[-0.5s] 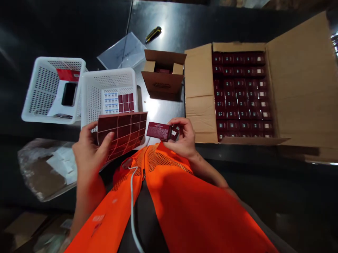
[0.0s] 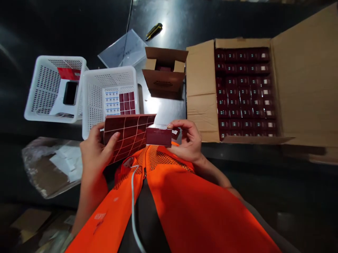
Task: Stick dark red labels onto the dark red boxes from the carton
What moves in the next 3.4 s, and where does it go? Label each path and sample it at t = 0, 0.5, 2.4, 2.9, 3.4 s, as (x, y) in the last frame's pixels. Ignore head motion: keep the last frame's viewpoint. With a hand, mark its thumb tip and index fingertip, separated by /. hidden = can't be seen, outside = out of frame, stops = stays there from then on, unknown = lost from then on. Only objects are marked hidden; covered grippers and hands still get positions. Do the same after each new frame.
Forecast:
sheet of dark red labels: (128, 135) (128, 132) (145, 117) stops
small dark red box: (159, 137) (170, 116) (176, 117) stops
left hand: (118, 133)/(108, 125) (110, 130)/(106, 126) (103, 112)/(89, 112) unknown
right hand: (165, 141)/(171, 124) (171, 121)/(170, 113) (157, 114)/(156, 103) (145, 136)/(147, 125) (147, 139)/(147, 127)

